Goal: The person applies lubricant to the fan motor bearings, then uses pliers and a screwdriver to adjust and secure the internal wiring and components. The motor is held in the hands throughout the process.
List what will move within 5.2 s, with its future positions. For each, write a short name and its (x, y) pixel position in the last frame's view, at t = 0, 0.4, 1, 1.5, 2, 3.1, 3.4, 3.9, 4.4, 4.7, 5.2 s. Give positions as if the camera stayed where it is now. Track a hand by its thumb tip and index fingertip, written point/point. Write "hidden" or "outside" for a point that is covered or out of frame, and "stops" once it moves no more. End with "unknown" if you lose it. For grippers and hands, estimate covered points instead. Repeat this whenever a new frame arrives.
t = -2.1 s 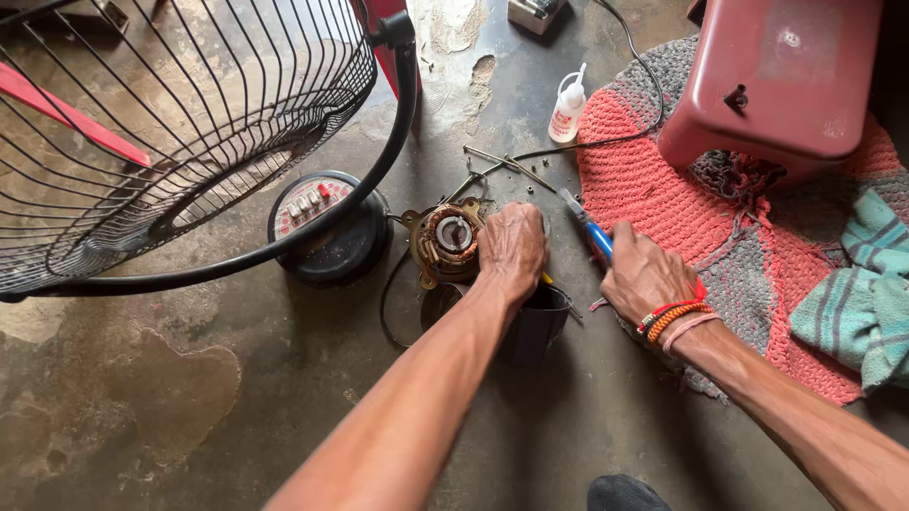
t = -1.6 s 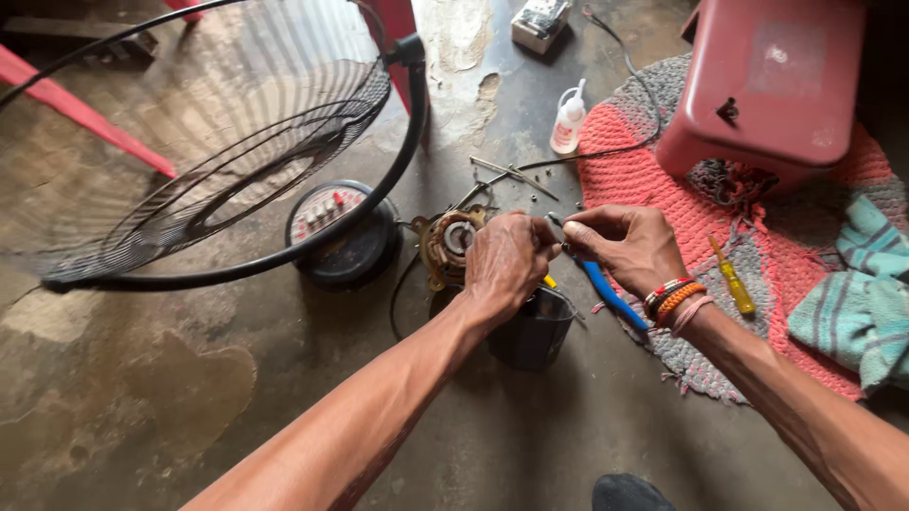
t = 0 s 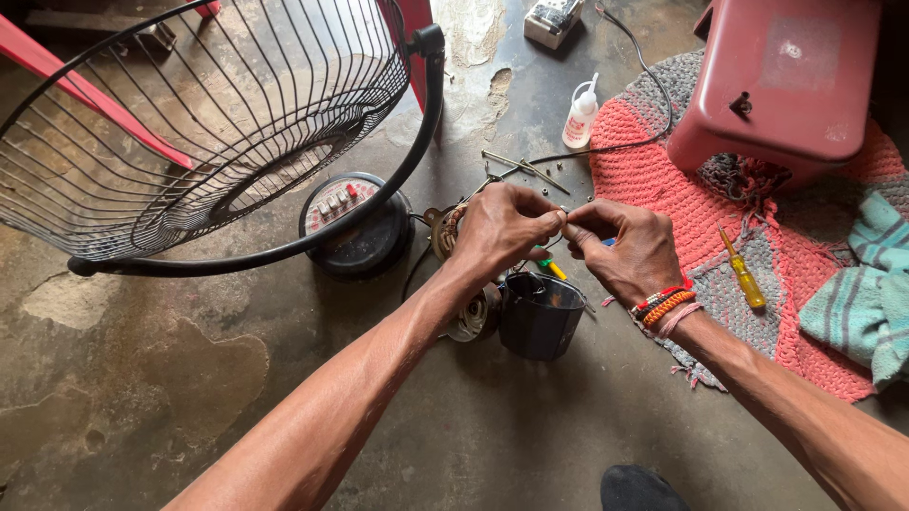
blue-handled pliers: (608, 243) (608, 243) (608, 243) (608, 243) (608, 243) (608, 243) (608, 243) (608, 243) (594, 259) (598, 257) (552, 245)
thin motor wire: (562, 214) (563, 214) (563, 214) (567, 216) (565, 218) (548, 221) (545, 224) (544, 221) (540, 217) (537, 206) (514, 201)
left hand: (558, 217)/(555, 216) (560, 219)/(565, 227) (557, 208)/(553, 210) (560, 216)/(560, 215) (558, 220)/(557, 217) (545, 223)/(536, 222) (539, 220)/(527, 221) (540, 226)/(535, 222) (537, 221)/(535, 212) (529, 213)/(528, 211) (509, 202)/(509, 209)
right hand: (571, 229)/(566, 221) (564, 225)/(563, 220) (568, 226)/(565, 224) (568, 228)/(560, 227) (565, 232)/(557, 232) (553, 218)/(555, 231) (563, 216)/(553, 221) (561, 213)/(548, 215) (582, 270)/(611, 227) (599, 285)/(638, 233) (560, 264)/(556, 260)

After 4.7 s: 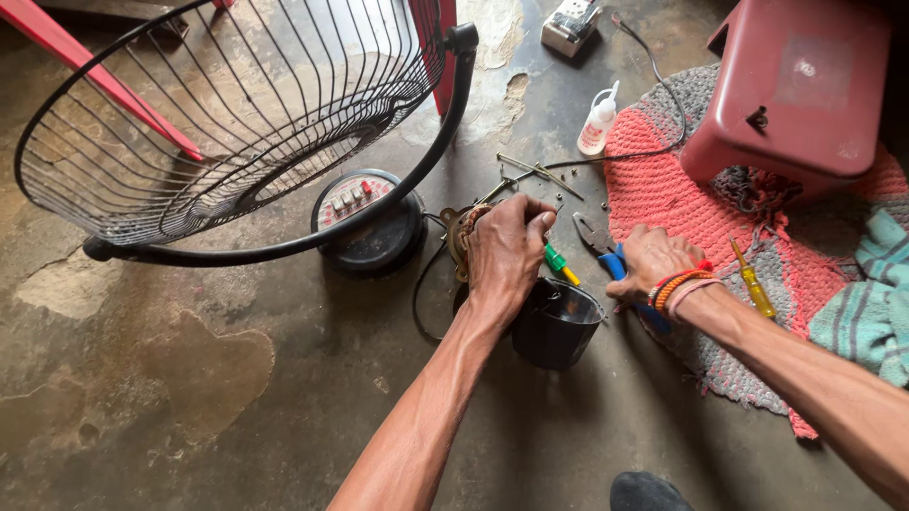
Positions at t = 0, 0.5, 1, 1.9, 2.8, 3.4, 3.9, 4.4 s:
blue-handled pliers: (612, 263) (575, 249) (580, 242) (585, 244) (601, 243) (588, 270) (607, 271) (622, 274)
thin motor wire: (555, 210) (531, 205) (523, 199) (527, 202) (536, 210) hidden hidden hidden
left hand: (548, 216)/(546, 215) (527, 205)/(526, 212) (519, 201)/(520, 210) (522, 203)/(525, 210) (530, 215)/(527, 226) (509, 203)/(517, 221) (525, 206)/(532, 217) (543, 204)/(549, 210)
right hand: (609, 291)/(649, 240) (576, 269)/(570, 264) (588, 276)/(583, 254) (603, 279)/(592, 257) (597, 273)/(633, 291) (582, 294)/(589, 319) (596, 299)/(618, 330) (603, 294)/(602, 324)

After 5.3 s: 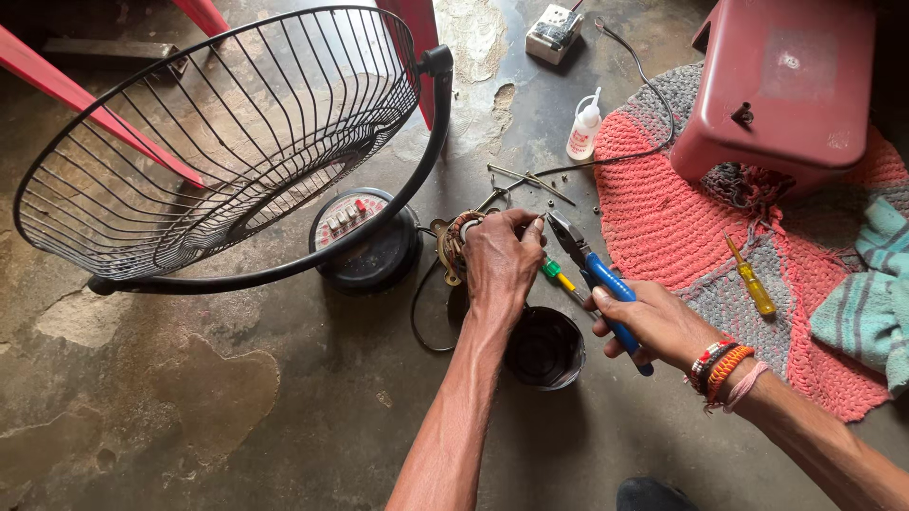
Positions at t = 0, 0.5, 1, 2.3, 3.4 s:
blue-handled pliers: (594, 273) (594, 272) (592, 266) (607, 262) (607, 247)
left hand: (538, 221)/(537, 218) (540, 222)/(540, 218) (539, 221)/(538, 217) (540, 235)/(545, 233) (538, 237)/(542, 242)
right hand: (593, 294)/(589, 310) (592, 292)/(590, 310) (596, 293)/(598, 313) (612, 288)/(637, 294) (614, 268)/(626, 266)

